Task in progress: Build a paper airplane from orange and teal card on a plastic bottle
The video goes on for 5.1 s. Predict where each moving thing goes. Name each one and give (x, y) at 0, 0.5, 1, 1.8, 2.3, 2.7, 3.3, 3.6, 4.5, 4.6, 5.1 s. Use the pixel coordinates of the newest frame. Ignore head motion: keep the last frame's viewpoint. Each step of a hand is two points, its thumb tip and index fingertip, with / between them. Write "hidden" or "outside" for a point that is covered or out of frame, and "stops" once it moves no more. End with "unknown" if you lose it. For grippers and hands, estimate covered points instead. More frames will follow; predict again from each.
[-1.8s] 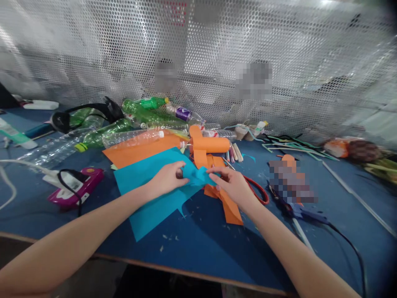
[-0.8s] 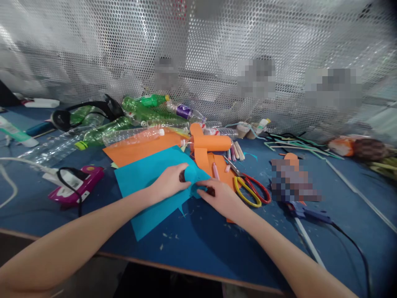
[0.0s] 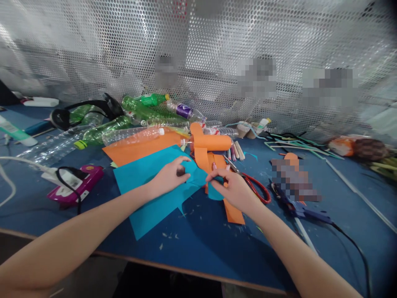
rounded teal card piece: (190, 168) (191, 170) (193, 171) (195, 174) (195, 175) (195, 176) (194, 176) (195, 176) (198, 177) stops
rounded teal card piece: (215, 190) (204, 183) (201, 186) (200, 191) (196, 197) stops
left hand: (190, 175)/(192, 163) (191, 178)/(191, 170) (192, 179)/(179, 177) (194, 183)/(185, 182) (194, 186)/(184, 182) (193, 186)/(187, 182) (194, 187)/(187, 181) (192, 185)/(187, 182) (190, 184)/(188, 185) (189, 185)/(191, 185) (193, 187)/(189, 186)
right hand: (212, 180)/(206, 180) (209, 186)/(199, 171) (204, 182)/(208, 179) (203, 186)/(199, 186) (201, 188)/(196, 189) (214, 182)/(210, 181) (210, 189)/(204, 188) (210, 187)/(203, 187) (202, 187)/(205, 190) stops

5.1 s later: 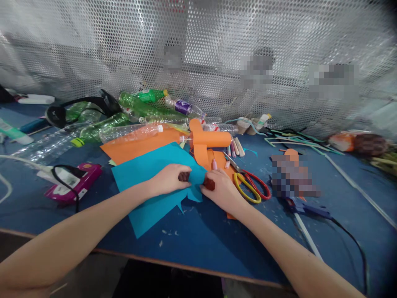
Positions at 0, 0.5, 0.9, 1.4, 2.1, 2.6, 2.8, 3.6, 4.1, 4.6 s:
rounded teal card piece: (197, 175) (196, 174) (197, 174) (195, 167) (200, 161) (201, 160) (200, 162) (203, 162) (205, 162) (206, 165)
left hand: (193, 184)/(188, 183) (190, 184)/(193, 183) (191, 184)/(190, 184) (192, 170)/(189, 174) (195, 174)/(193, 169) (200, 174)/(200, 172) (201, 175)/(200, 172) (199, 171)/(199, 170) (199, 174)/(198, 170) (199, 170)/(199, 172)
right hand: (203, 185)/(206, 188) (201, 185)/(199, 182) (201, 184)/(201, 185) (200, 180)/(206, 171) (206, 177)/(204, 174) (204, 175)/(207, 174) (203, 176)/(203, 172) (206, 174)/(204, 171) (207, 173)/(206, 170) (209, 173)/(211, 176)

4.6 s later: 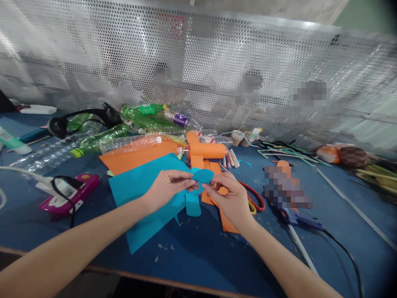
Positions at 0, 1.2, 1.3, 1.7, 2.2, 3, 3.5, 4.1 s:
rounded teal card piece: (202, 176) (200, 179) (199, 177) (194, 176) (190, 183) (191, 186) stops
left hand: (196, 182)/(196, 183) (193, 178)/(194, 179) (192, 178)/(197, 175) (191, 182)/(190, 180) (188, 188)/(184, 189) (191, 194)/(185, 195) (191, 198)/(181, 197) (191, 198)/(182, 195)
right hand: (205, 185)/(208, 187) (209, 183)/(210, 186) (210, 182)/(208, 183) (203, 185)/(202, 183) (199, 197)/(199, 198) (200, 195)/(200, 193) (205, 194)/(202, 197) (202, 198)/(195, 199)

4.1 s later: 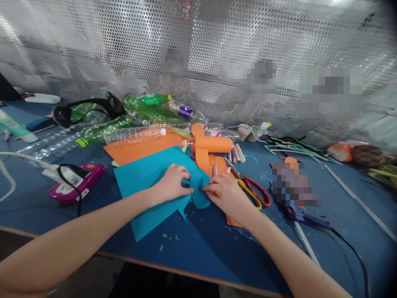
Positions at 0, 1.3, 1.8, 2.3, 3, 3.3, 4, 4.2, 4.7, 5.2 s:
rounded teal card piece: (197, 180) (188, 152) (194, 164) (198, 177) stops
blue hot glue gun: (301, 215) (288, 202) (291, 205) (248, 166) (226, 189) stops
left hand: (196, 191)/(186, 188) (187, 159)/(180, 171) (195, 170)/(188, 178) (194, 175)/(190, 181) (194, 176)/(183, 185) stops
right hand: (207, 191)/(200, 192) (294, 202)/(288, 199) (308, 221)/(289, 202) (231, 174)/(226, 181) (218, 195)/(217, 201) (215, 195)/(210, 191) (216, 194)/(212, 190) (216, 194)/(213, 192) (218, 193)/(217, 192) (218, 194)/(216, 192)

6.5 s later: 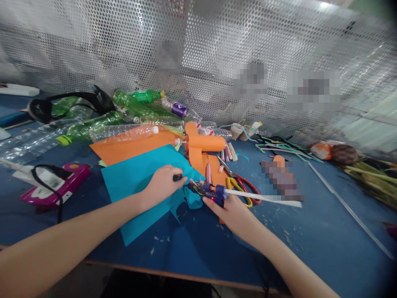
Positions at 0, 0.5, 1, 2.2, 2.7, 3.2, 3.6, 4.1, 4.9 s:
rounded teal card piece: (194, 200) (194, 200) (194, 200) (193, 193) (196, 213) (196, 207) (196, 182) (193, 185) (192, 187)
blue hot glue gun: (212, 193) (218, 188) hidden (261, 194) stops
left hand: (186, 177)/(177, 184) (187, 178)/(179, 184) (185, 173)/(184, 174) (187, 174)/(183, 182) stops
right hand: (206, 197)/(203, 198) (212, 191)/(211, 191) unknown

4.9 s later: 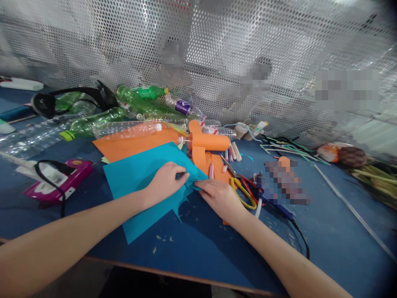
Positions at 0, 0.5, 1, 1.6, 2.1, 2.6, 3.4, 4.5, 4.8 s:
rounded teal card piece: (192, 175) (193, 176) (191, 173) (193, 174) (194, 174) (197, 175) (196, 178) (203, 171) (199, 167)
rounded teal card piece: (195, 186) (195, 186) (195, 187) (197, 192) (196, 193) (197, 193) (192, 199) (196, 189) (197, 190)
left hand: (188, 174)/(186, 180) (189, 175)/(185, 180) (190, 182)/(184, 181) (190, 183)/(184, 180) (190, 183)/(186, 180) (191, 183)/(194, 182) (188, 185)/(191, 189) (193, 176)/(195, 170) (196, 179)/(198, 169)
right hand: (200, 189)/(191, 187) (199, 190)/(192, 188) (198, 191)/(192, 189) (203, 185)/(198, 182) (202, 186)/(196, 183) (205, 183)/(201, 179) (200, 189)/(197, 189) (207, 179)/(208, 182) (209, 178)/(207, 177)

